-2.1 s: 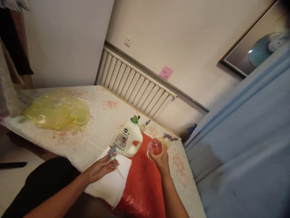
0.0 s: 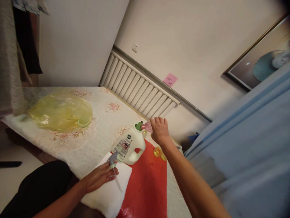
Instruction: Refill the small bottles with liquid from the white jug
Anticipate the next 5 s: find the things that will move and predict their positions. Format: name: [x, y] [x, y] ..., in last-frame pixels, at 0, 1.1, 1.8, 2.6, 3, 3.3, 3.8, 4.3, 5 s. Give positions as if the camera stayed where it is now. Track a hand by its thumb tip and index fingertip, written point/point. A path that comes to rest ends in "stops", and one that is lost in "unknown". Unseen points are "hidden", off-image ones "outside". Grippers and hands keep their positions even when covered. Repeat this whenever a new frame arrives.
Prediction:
pink transparent bottle: [149, 127] [148, 125] [147, 125] [150, 166] [148, 181] [150, 184] [149, 186] [150, 188] [148, 190]
gray spray head with green collar: [113, 159] [113, 159] [113, 159] [128, 143] [143, 143] [153, 154] [153, 165] [156, 168] [153, 169]
left hand: [112, 166]/[117, 162] [112, 166]/[117, 162] [113, 166]/[116, 162] [130, 150]/[131, 146] [148, 151]/[147, 146] [156, 167]/[155, 159] [153, 179]/[156, 172] [157, 182]/[157, 177] [158, 184]/[154, 173]
right hand: [155, 129]/[151, 121] [153, 124]/[149, 118] [152, 126]/[148, 119] [147, 171]/[153, 156] [145, 189]/[152, 170] [146, 192]/[154, 172] [144, 194]/[152, 174] stops

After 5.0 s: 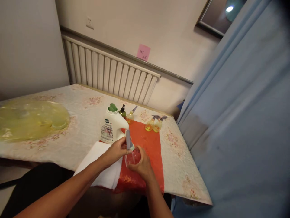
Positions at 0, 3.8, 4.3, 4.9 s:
pink transparent bottle: [133, 158] [119, 120] [119, 117] [119, 117]
gray spray head with green collar: [129, 140] [122, 110] stops
right hand: [128, 163]/[135, 147] [115, 125]/[121, 118] [135, 127]/[140, 125] [144, 125]/[152, 124]

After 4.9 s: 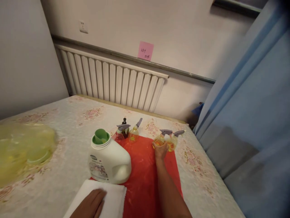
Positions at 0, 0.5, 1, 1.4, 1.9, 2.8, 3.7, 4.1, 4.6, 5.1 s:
yellow ribbed bottle: [159, 142] [156, 146] [154, 191] outside outside outside outside [131, 193] [127, 142] [123, 135]
gray spray head with pink trigger: [166, 132] [162, 134] [162, 172] [146, 209] outside outside outside outside outside outside
left hand: [103, 205]/[105, 193] [104, 203]/[107, 193] [102, 209]/[106, 208] [112, 212]/[119, 194] unknown
right hand: [153, 142]/[164, 140] [151, 146]/[160, 142] [147, 195]/[158, 178] outside/[147, 210] outside outside outside unknown

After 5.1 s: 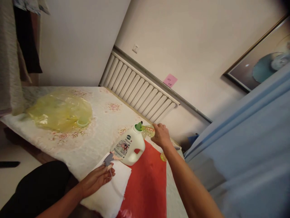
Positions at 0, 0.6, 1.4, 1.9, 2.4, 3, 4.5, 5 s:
yellow ribbed bottle: [150, 131] [150, 129] [149, 127] [148, 128] [151, 159] [151, 182] [144, 188] [143, 190]
gray spray head with pink trigger: [109, 159] [109, 159] [109, 159] [109, 159] [114, 140] [137, 145] [149, 165] [147, 166]
left hand: [110, 166]/[112, 164] [110, 166]/[112, 164] [110, 166]/[112, 165] [110, 167]/[112, 165] [119, 149]/[120, 147] [142, 155]/[141, 149] [151, 178]/[151, 172] [152, 180]/[149, 171]
right hand: [155, 136]/[153, 127] [157, 133]/[153, 124] [156, 127]/[152, 120] [154, 127]/[150, 120] [151, 165]/[153, 151] [150, 189]/[154, 172] [139, 199]/[147, 177] [137, 202]/[144, 177]

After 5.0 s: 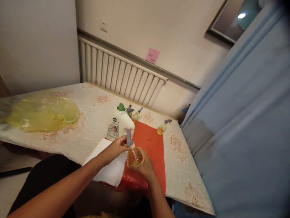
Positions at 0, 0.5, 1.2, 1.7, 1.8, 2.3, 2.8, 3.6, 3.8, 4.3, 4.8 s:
yellow ribbed bottle: [134, 157] [133, 159] [131, 162] [132, 162] [132, 162] [133, 162] [134, 160] [141, 125] [135, 120] stops
gray spray head with pink trigger: [129, 138] [131, 137] [133, 137] [136, 140] [136, 140] [134, 139] [136, 138] [143, 117] [134, 113] [131, 113] [134, 114]
left hand: [134, 146]/[133, 142] [133, 146]/[136, 142] [134, 146]/[138, 142] [136, 146]/[140, 137] [136, 145]/[140, 138] [137, 144]/[139, 142] [134, 144]/[140, 141] [114, 152]/[115, 151] stops
right hand: [129, 167]/[134, 148] [128, 170]/[132, 150] [128, 173]/[129, 152] [129, 171]/[130, 155] [129, 170]/[130, 156] [130, 171]/[131, 153] [130, 170]/[132, 152] [136, 131]/[141, 125] [130, 126]/[135, 121] stops

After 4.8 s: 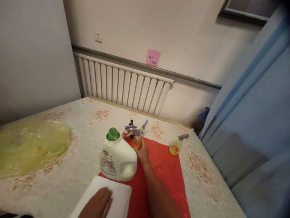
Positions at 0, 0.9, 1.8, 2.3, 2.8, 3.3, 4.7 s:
yellow spray bottle with gray head: [176, 147] [176, 147] [181, 146] [193, 162] outside outside outside
right hand: [134, 148]/[141, 138] [152, 150]/[160, 144] [176, 145]/[184, 145] [186, 162]/[197, 158] outside/[167, 201] outside outside

